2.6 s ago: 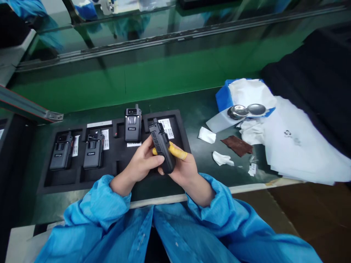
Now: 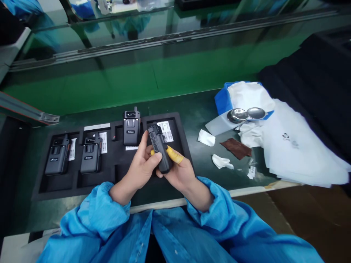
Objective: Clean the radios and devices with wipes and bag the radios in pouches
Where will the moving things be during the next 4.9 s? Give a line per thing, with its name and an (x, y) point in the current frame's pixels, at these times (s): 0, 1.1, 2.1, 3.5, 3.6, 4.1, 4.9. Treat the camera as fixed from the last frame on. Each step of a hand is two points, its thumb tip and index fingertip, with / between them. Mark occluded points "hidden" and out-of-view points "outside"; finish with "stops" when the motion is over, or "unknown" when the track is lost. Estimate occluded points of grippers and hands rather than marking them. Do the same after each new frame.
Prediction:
black handheld radio: (160, 148) (163, 145) (164, 146) (146, 159) (146, 158) (147, 159) (150, 160)
left hand: (162, 152)/(147, 128) (156, 146)/(148, 131) (155, 145)/(147, 131) (146, 154)/(134, 125) (147, 155)/(136, 124) (150, 160)/(135, 126) (154, 157)/(140, 126)
right hand: (166, 148)/(160, 148) (168, 148)/(165, 141) (171, 148)/(164, 142) (151, 179)/(151, 150) (153, 176)/(151, 151) (157, 179)/(155, 151) (151, 182)/(157, 158)

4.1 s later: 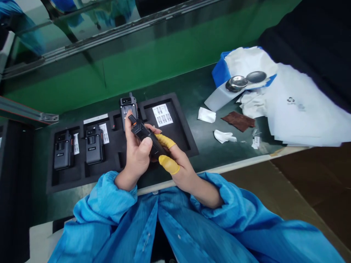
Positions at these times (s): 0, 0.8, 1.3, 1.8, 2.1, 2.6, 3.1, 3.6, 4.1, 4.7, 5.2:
left hand: (149, 137)/(131, 109) (152, 134)/(136, 110) (150, 134)/(138, 111) (151, 131)/(139, 110) (156, 136)/(144, 110) (144, 132)/(150, 121) (151, 149)/(152, 127) (152, 149)/(152, 128) stops
right hand: (158, 155)/(154, 132) (154, 159)/(157, 139) (150, 160)/(157, 140) (152, 162)/(157, 140) (151, 163)/(159, 143) (160, 141)/(156, 143) (161, 140)/(157, 142) stops

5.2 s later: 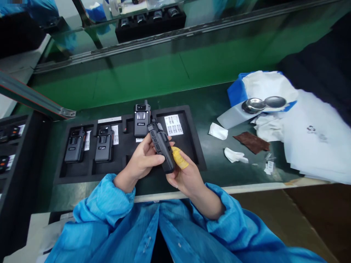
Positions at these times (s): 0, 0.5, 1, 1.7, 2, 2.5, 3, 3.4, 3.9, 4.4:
black handheld radio: (162, 148) (163, 149) (167, 147) (163, 145) (162, 145) (157, 147) (165, 117) (166, 116) (163, 118) (163, 118)
black handheld radio: (104, 145) (104, 145) (104, 145) (104, 145) (104, 145) (104, 145) (104, 145) (104, 145) (100, 136) (123, 149)
left hand: (165, 158)/(164, 137) (173, 163)/(164, 132) (174, 158)/(161, 126) (174, 163)/(148, 122) (171, 161)/(148, 122) (135, 130)/(159, 128) (128, 149)/(121, 131) (108, 149)/(87, 132) (104, 145)/(93, 132) (108, 155)/(100, 135)
right hand: (175, 151)/(167, 151) (173, 154)/(167, 153) (171, 153)/(165, 154) (171, 146)/(166, 149) (172, 147)/(167, 149) (163, 156)/(163, 148) (167, 123)/(171, 120) (172, 129)/(173, 121) (143, 152)/(142, 139) (115, 177)/(122, 133)

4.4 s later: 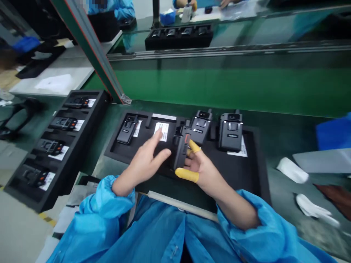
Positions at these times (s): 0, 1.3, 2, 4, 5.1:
black handheld radio: (182, 148) (189, 147) (201, 149) (159, 122) (161, 124)
black handheld radio: (127, 129) (153, 137) (148, 142) (134, 118) (133, 120)
left hand: (164, 148)/(159, 127) (167, 156)/(155, 130) (161, 150)/(152, 135) (138, 110)/(136, 116) (203, 140)/(201, 106)
right hand: (174, 173)/(180, 133) (183, 166)/(186, 141) (203, 159)/(201, 137) (155, 127)/(165, 114) (221, 166)/(209, 159)

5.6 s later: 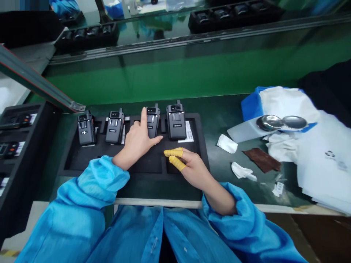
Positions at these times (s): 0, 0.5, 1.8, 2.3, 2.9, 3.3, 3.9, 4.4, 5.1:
black handheld radio: (176, 122) (176, 122) (176, 122) (176, 122) (176, 122) (176, 122) (176, 122) (176, 122) (165, 134)
left hand: (158, 136)/(142, 108) (153, 130)/(140, 112) (151, 136)/(134, 110) (153, 137)/(137, 108) (151, 136)/(141, 112) (147, 128)/(137, 117) (155, 136)/(138, 108) (161, 138)/(146, 108) (171, 155)/(170, 127)
right hand: (170, 157)/(162, 154) (169, 157)/(162, 154) (169, 157)/(163, 155) (169, 157)/(163, 154) (166, 156)/(163, 150) (176, 142)/(184, 123) (168, 136)/(185, 114) (166, 136)/(184, 116) (164, 160)/(173, 124)

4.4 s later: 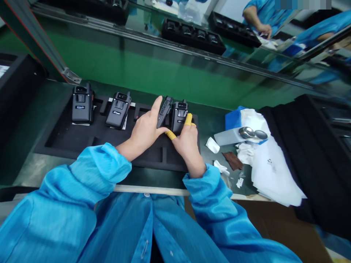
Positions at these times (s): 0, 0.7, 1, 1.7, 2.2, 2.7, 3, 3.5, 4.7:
black handheld radio: (179, 118) (177, 125) (174, 129) (176, 129) (177, 127) (181, 127) stops
black handheld radio: (165, 113) (155, 109) stops
left hand: (165, 130)/(158, 97) (182, 143)/(179, 120) (180, 144)/(178, 126) (183, 144)/(177, 126) (182, 132)/(180, 129) (183, 128)/(176, 124) (186, 129)/(176, 125) (184, 135)/(180, 127) (187, 132)/(181, 128)
right hand: (168, 129)/(186, 114) (177, 147)/(181, 118) (170, 150)/(178, 119) (172, 151)/(177, 121) (174, 147)/(175, 123) (180, 143)/(174, 122) (176, 145)/(174, 124) (177, 146)/(177, 126) (178, 145)/(177, 127)

